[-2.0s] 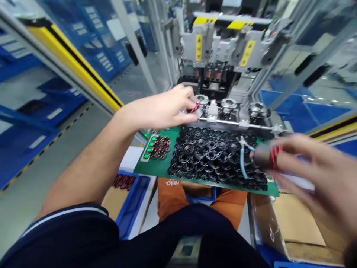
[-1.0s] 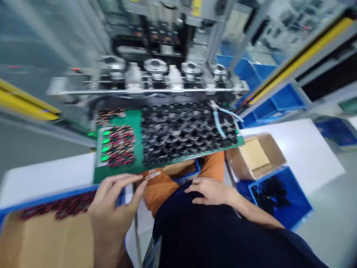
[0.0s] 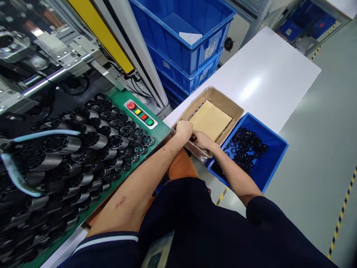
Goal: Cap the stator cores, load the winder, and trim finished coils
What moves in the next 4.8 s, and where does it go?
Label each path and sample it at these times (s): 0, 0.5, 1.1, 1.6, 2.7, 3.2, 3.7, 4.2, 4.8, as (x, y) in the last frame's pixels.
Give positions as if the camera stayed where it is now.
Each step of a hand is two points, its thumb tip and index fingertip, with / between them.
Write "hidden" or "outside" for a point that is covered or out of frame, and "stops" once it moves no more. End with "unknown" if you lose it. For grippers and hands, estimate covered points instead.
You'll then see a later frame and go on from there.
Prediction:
bare steel stator core with black cap: hidden (185, 151) (98, 242) outside outside outside hidden outside outside
bare steel stator core with black cap: hidden (202, 141) (113, 182) (141, 138) (147, 134) (154, 132) outside outside outside
left hand: (196, 131)/(191, 126) (184, 156)/(180, 153) (107, 240)/(98, 227) outside outside unknown
right hand: (186, 141)/(187, 136) (198, 143)/(198, 132) (132, 183)/(142, 150) (137, 145)/(156, 127) (144, 138)/(163, 124) (150, 137)/(162, 123) (6, 61)/outside outside (1, 48)/outside

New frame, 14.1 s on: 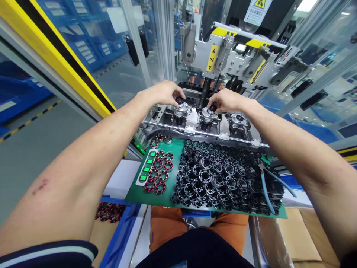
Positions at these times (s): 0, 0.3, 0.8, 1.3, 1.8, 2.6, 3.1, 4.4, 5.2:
stator with red copper windings: (160, 188) (160, 188) (160, 188) (160, 188) (160, 188) hidden hidden (229, 265) (227, 251)
bare steel stator core with black cap: (180, 101) (180, 102) (183, 109) (182, 108) (182, 108) (182, 108) (182, 108) hidden hidden
bare steel stator core with black cap: (213, 108) (212, 108) (207, 113) (209, 112) (209, 112) (209, 112) (209, 112) hidden hidden
left hand: (179, 107)/(182, 99) (179, 106)/(181, 100) (182, 116)/(183, 98) (178, 116)/(183, 103) (179, 117)/(184, 106) (155, 189)/(158, 179) (161, 193)/(158, 194) outside (221, 265)/(219, 262)
right hand: (216, 113)/(207, 108) (213, 114)/(206, 109) (209, 121)/(206, 106) (205, 120)/(206, 107) (232, 123)/(234, 113) (296, 208)/(294, 190) (273, 201)/(277, 195) outside outside/(226, 256)

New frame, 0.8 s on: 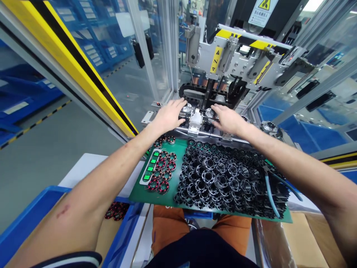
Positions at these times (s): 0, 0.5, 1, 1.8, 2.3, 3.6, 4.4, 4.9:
stator with red copper windings: (163, 188) (163, 188) (163, 188) hidden hidden (231, 266) (229, 252) (225, 264)
left hand: (185, 116)/(187, 99) (182, 115)/(187, 103) (183, 117)/(188, 106) (159, 187)/(162, 177) (165, 192)/(161, 192) outside (224, 266)/(221, 263) (225, 267)/(224, 267)
right hand: (213, 121)/(210, 107) (208, 120)/(210, 108) (236, 124)/(238, 113) (302, 211)/(300, 193) (278, 203)/(282, 197) outside outside/(229, 257) outside/(229, 248)

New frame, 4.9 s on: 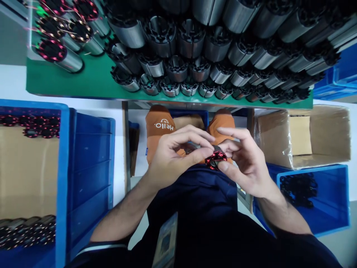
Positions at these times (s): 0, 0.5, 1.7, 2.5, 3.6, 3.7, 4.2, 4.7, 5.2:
stator with red copper windings: (215, 157) (217, 160) (210, 157) (208, 152) (218, 168) (216, 163) stops
left hand: (212, 151)/(211, 152) (217, 157)/(216, 156) (220, 159)/(228, 135) (232, 158)/(218, 141) (224, 166)/(220, 151) (224, 163)/(226, 152) (225, 178)/(227, 161) (225, 169)/(227, 155) (223, 167)/(225, 157)
right hand: (216, 168)/(220, 130) (215, 167)/(217, 131) (218, 158)/(222, 146) (219, 153)/(224, 153) (224, 166)/(230, 166) (223, 170)/(230, 165) (241, 181)/(242, 161) (231, 177)/(249, 182) (230, 176)/(246, 182)

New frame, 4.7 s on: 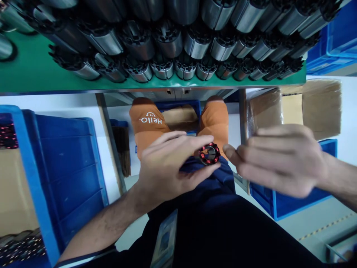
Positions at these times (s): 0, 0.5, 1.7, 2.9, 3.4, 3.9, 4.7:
stator with red copper windings: (4, 48) (4, 48) (4, 48) (4, 48) (4, 48) (73, 73) (201, 120)
stator with red copper windings: (208, 153) (208, 155) (204, 149) (201, 146) hidden hidden hidden
left hand: (214, 160)/(214, 144) (212, 158)/(213, 146) (206, 153)/(210, 141) (196, 152)/(187, 146) (87, 92)/outside unknown
right hand: (220, 168)/(240, 170) (217, 168)/(238, 171) (228, 164)/(246, 157) (200, 175)/(208, 158) unknown

